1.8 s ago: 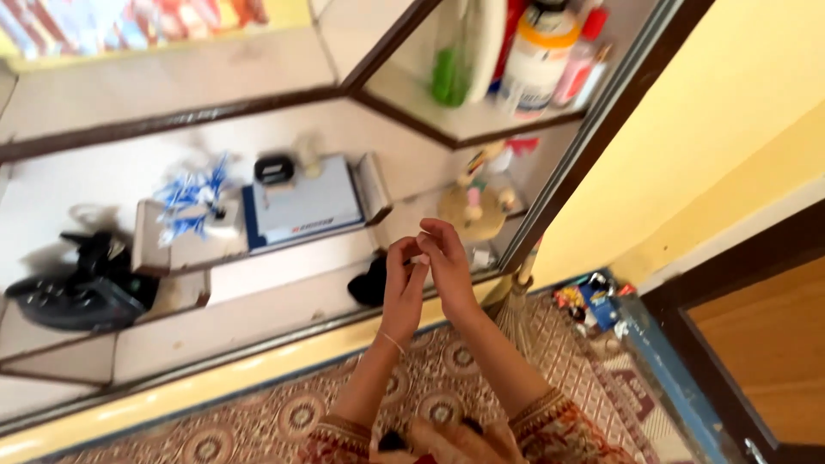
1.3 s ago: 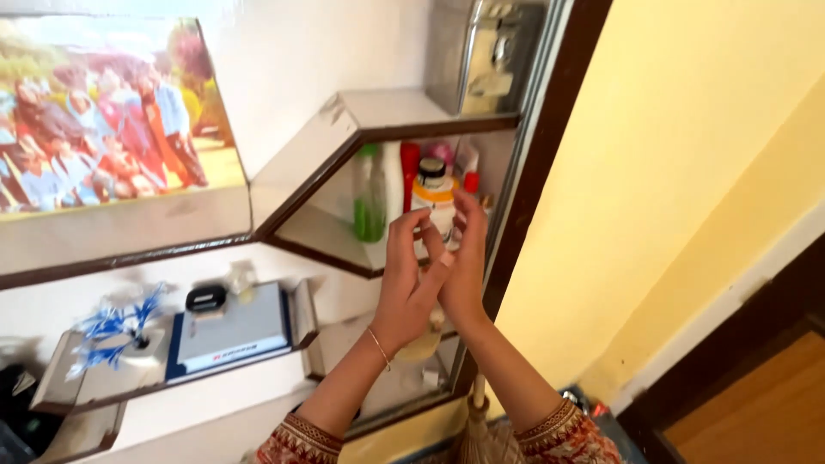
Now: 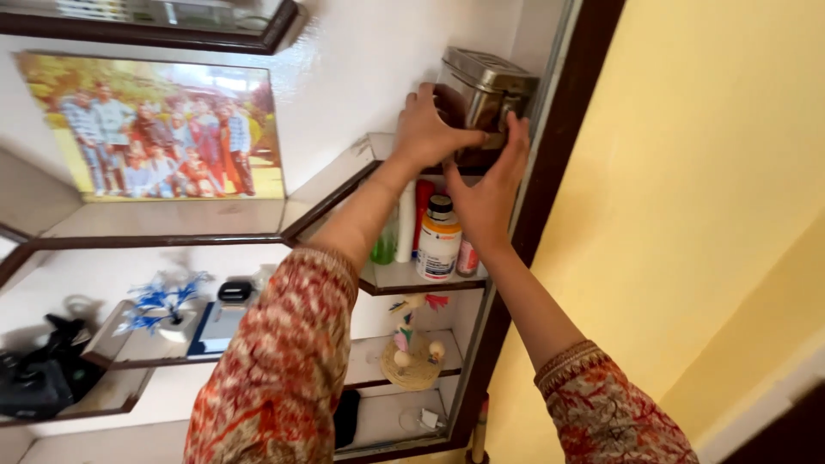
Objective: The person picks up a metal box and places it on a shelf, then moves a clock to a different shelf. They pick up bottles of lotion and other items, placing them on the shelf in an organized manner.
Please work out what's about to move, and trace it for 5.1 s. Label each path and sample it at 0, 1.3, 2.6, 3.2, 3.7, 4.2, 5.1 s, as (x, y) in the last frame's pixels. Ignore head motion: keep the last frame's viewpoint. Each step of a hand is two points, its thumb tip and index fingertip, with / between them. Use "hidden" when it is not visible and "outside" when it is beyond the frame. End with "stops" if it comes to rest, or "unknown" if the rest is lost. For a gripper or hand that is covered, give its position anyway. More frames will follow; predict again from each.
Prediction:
steel box with latch: (483, 102) outside outside outside outside outside outside
left hand: (481, 138)/(434, 89) outside outside outside outside outside outside
right hand: (448, 161)/(511, 117) outside outside outside outside outside outside

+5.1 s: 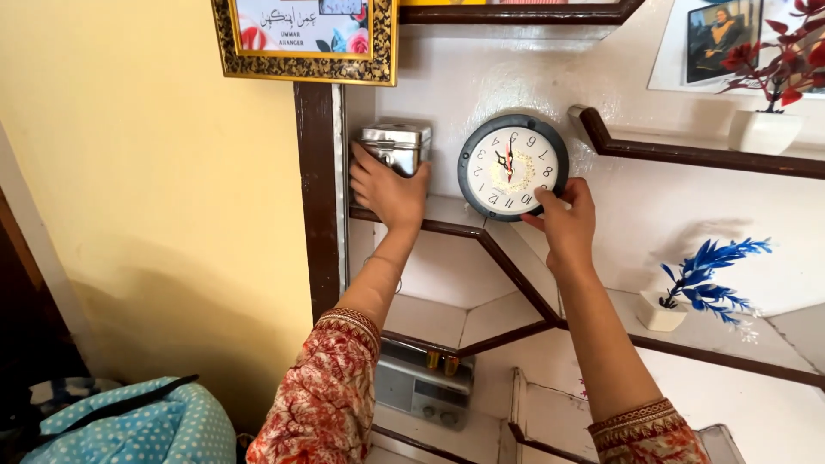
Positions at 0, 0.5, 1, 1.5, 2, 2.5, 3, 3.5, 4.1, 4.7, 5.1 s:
steel box with latch: (393, 157) (362, 169) (362, 169) (362, 169) (362, 169) hidden hidden hidden hidden hidden hidden
round dark-rimmed clock: (512, 168) (438, 221) (389, 282) (393, 278) (384, 277) (376, 286) stops
left hand: (427, 166)/(355, 146) (347, 251)/(345, 234) (335, 319)/(340, 313) (360, 303)/(364, 302) (361, 286)/(364, 292) (361, 315)/(362, 296) (373, 381)/(375, 353) outside unknown
right hand: (540, 186)/(551, 187) (474, 240)/(486, 239) (416, 299)/(427, 298) (414, 293)/(425, 292) (401, 294)/(416, 293) (381, 311)/(415, 288) (380, 373)/(411, 343) outside unknown

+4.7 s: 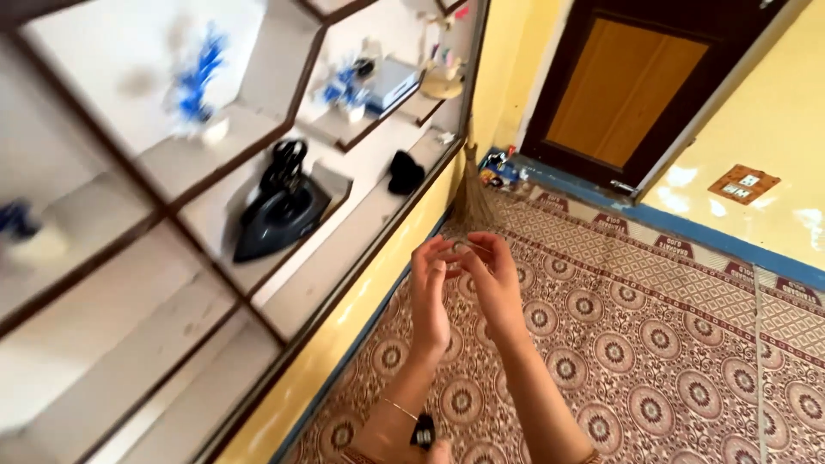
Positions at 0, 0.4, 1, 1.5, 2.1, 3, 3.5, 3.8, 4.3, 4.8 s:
clear green pump bottle: hidden outside outside outside outside (441, 47) (465, 169) (501, 244) (464, 348) outside
white lotion bottle: hidden outside outside outside outside (432, 42) (456, 159) (489, 226) (456, 315) outside
left hand: (447, 257)/(444, 235) (463, 134)/(462, 126) (471, 33)/(455, 27) outside outside (479, 20)/(450, 28) (513, 112)/(493, 144) (549, 173)/(532, 210) (521, 277)/(510, 332) (414, 437)/outside
right hand: (460, 251)/(469, 236) (472, 140)/(476, 138) (470, 43)/(474, 34) outside outside (473, 57)/(464, 8) (512, 178)/(462, 140) (555, 240)/(488, 217) (527, 321)/(451, 308) outside/(336, 463)

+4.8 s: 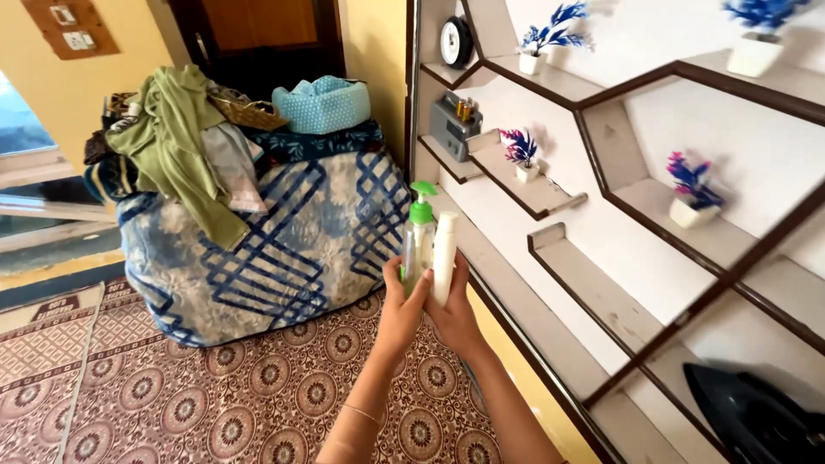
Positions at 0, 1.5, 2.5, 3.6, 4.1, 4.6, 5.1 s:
round dark-rimmed clock: (455, 43) (455, 43) outside outside outside stops
clear green pump bottle: (416, 241) (424, 57) (428, 57) (468, 50) (466, 44) stops
white lotion bottle: (443, 259) (437, 87) (447, 91) (491, 95) (490, 83) (488, 84) (501, 82)
left hand: (431, 271)/(409, 258) (431, 73)/(414, 55) (437, 69)/(419, 51) (461, 71)/(454, 49) (465, 68)/(454, 44) (466, 70)/(454, 44) (454, 65)/(454, 47)
right hand: (413, 290)/(446, 247) (447, 51)/(463, 43) (472, 13)/(477, 14) outside (446, 55)/(455, 48) (437, 48)/(466, 43) (452, 47)/(474, 51)

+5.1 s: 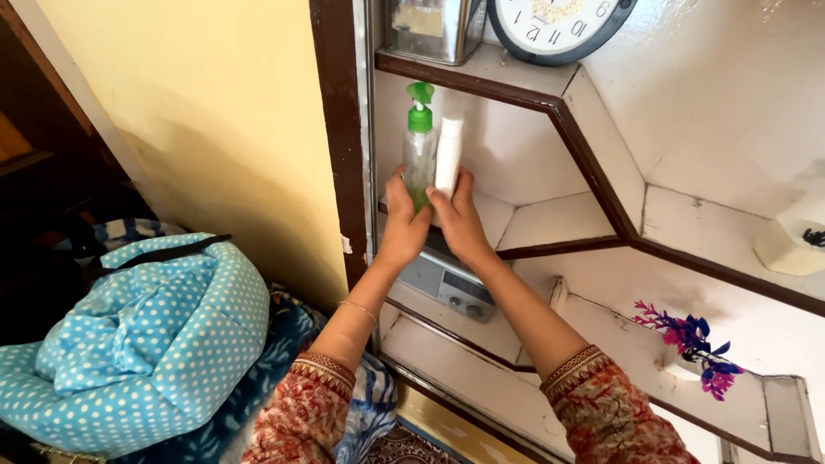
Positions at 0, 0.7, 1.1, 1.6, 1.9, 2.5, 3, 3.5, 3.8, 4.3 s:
white lotion bottle: (447, 164) (450, 161) (447, 151) (445, 150) (443, 150) (440, 145) (460, 165) (550, 335) outside outside
left hand: (430, 203)/(404, 166) (429, 190)/(399, 162) (428, 190)/(402, 170) (416, 193)/(399, 173) (423, 189)/(396, 177) (416, 214)/(401, 184) (416, 239)/(405, 224) (536, 368)/(530, 350) outside outside
right hand: (426, 183)/(449, 165) (427, 181)/(455, 166) (420, 182)/(457, 162) (431, 190)/(447, 185) (425, 186)/(451, 176) (419, 185)/(450, 174) (451, 204)/(452, 204) (561, 378)/(545, 373) outside outside

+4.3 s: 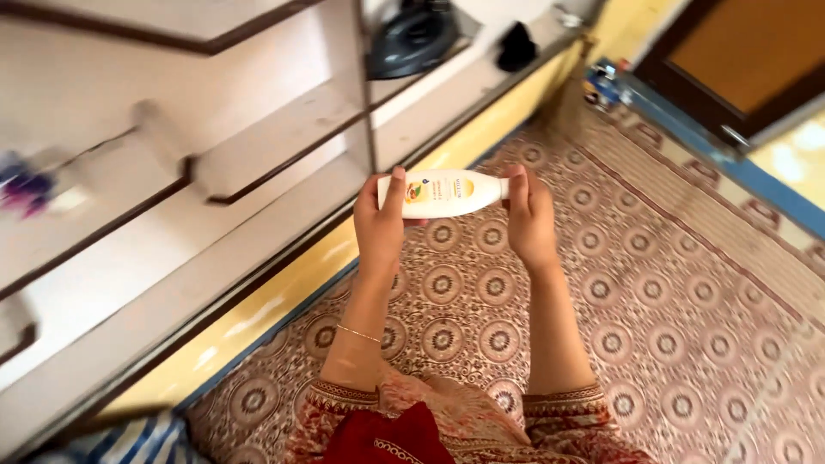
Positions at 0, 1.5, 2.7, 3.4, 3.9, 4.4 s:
white lotion bottle: (445, 193) (635, 112) (717, 14) (682, 31) (685, 45) (720, 41)
left hand: (399, 168)/(404, 180) (605, 83)/(610, 99) (606, 34)/(645, 43) (620, 41)/(653, 50) (652, 72)/(661, 83) (612, 65)/(671, 67)
right hand: (517, 169)/(496, 187) (653, 109)/(656, 83) (675, 23)/(673, 29) (654, 31)/outside (735, 11)/(665, 48) outside/(725, 27)

